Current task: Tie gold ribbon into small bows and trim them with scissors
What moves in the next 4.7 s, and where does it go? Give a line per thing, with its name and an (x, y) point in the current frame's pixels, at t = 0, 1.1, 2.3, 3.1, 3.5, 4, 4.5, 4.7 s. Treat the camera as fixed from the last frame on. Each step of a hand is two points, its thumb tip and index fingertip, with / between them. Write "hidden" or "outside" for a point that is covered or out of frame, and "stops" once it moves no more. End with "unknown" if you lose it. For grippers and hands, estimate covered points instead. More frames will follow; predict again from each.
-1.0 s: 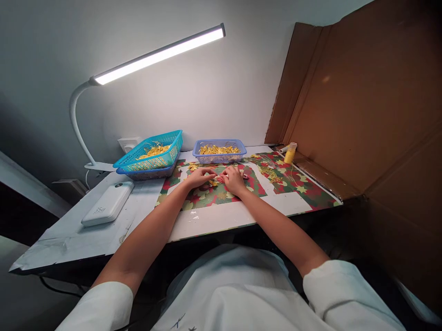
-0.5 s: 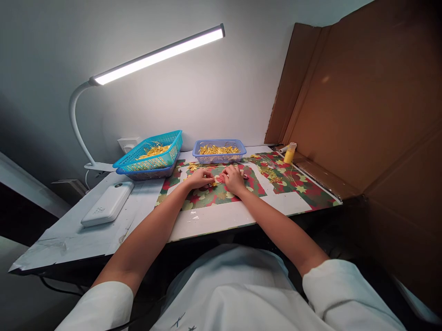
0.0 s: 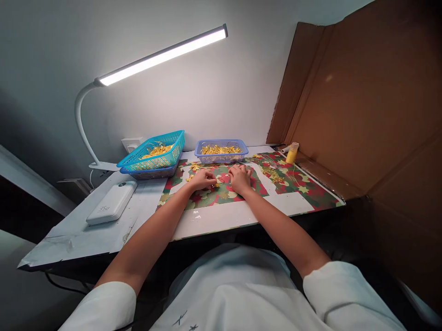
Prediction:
small gold ribbon bow: (216, 183) (217, 178) (218, 174) (213, 169) (215, 170) hidden hidden hidden
pink-handled thread snips: hidden (244, 165) (230, 175) hidden hidden hidden (248, 176) (248, 176)
left hand: (215, 182)/(215, 184) (219, 174)/(216, 176) (222, 177)/(220, 172) (216, 174)/(217, 163) (219, 173)/(214, 164) (219, 172)/(220, 171) (220, 174)/(222, 175) (223, 175)/(221, 175)
right hand: (231, 173)/(229, 176) (243, 167)/(242, 167) (231, 173)/(235, 181) (234, 173)/(234, 168) (234, 174)/(231, 172) (226, 175)/(228, 178) (224, 175)/(225, 179) (225, 174)/(228, 180)

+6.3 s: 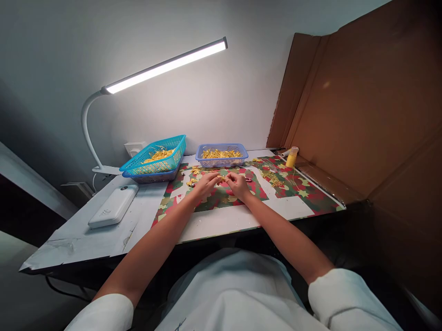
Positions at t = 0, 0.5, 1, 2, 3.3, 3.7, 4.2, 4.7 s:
pink-handled thread snips: (248, 179) (248, 179) (248, 179) (248, 179) (248, 179) (248, 179) (240, 179) (234, 179)
left hand: (220, 177)/(219, 184) (221, 177)/(219, 184) (219, 179)/(217, 185) (222, 179)/(218, 186) (219, 179)/(218, 174) stops
right hand: (225, 178)/(227, 183) (225, 179)/(226, 184) (227, 178)/(230, 184) (224, 179)/(230, 184) (227, 177)/(231, 182) (227, 178)/(231, 184) (230, 176)/(231, 178) (240, 177)/(239, 179)

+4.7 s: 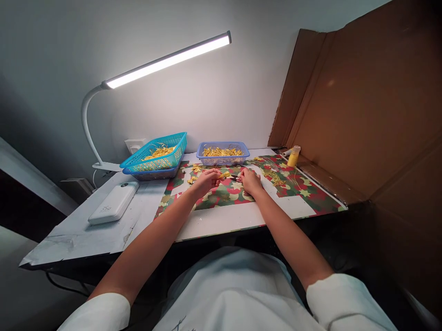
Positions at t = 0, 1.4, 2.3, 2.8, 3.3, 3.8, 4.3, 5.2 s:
pink-handled thread snips: (235, 177) (229, 178) (229, 175) (241, 182) (252, 189) stops
left hand: (220, 177)/(219, 175) (224, 177)/(219, 176) (224, 176)/(217, 175) (220, 172)/(215, 171) (220, 180)/(217, 179) (225, 183)/(220, 184) (219, 178)/(220, 177) (221, 175)/(218, 179)
right hand: (241, 176)/(240, 177) (227, 178)/(231, 185) (230, 176)/(232, 182) (239, 179)/(242, 179) (227, 181)/(231, 186) (228, 180)/(230, 188) (227, 176)/(228, 174) (226, 172)/(232, 179)

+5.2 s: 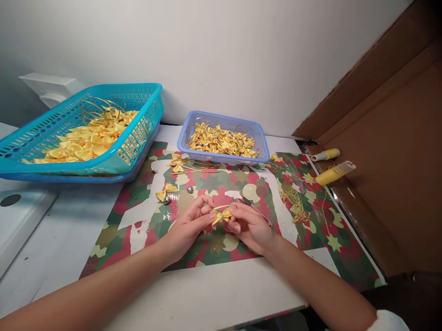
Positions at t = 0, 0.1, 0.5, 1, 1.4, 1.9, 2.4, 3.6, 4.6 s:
small gold ribbon bow: (222, 216) (221, 217) (222, 216) (240, 177) hidden hidden hidden hidden hidden
left hand: (217, 213)/(212, 211) (216, 212)/(212, 210) (215, 216)/(213, 214) (213, 214)/(212, 215) (212, 226)/(211, 230) (177, 194)/(174, 189) (188, 198)/(190, 194) (222, 226)/(219, 219) (224, 224)/(220, 213)
right hand: (229, 209)/(237, 219) (230, 209)/(236, 220) (230, 217)/(237, 227) (248, 174)/(250, 186) (251, 148)/(252, 144) (232, 186)/(231, 186) (240, 229)/(243, 232) (227, 210)/(225, 200) (221, 216)/(223, 222)

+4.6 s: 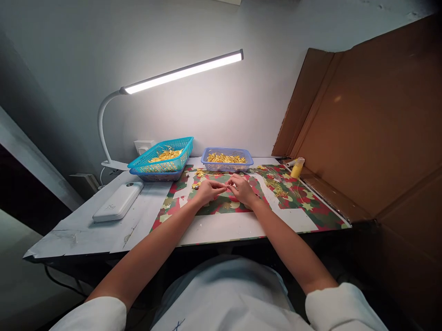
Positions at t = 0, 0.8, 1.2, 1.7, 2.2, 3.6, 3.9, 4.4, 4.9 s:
left hand: (228, 190)/(227, 190) (227, 185)/(224, 189) (227, 185)/(224, 181) (227, 188)/(225, 190) (228, 187)/(223, 192) (227, 188)/(223, 194) (222, 188)/(220, 191) stops

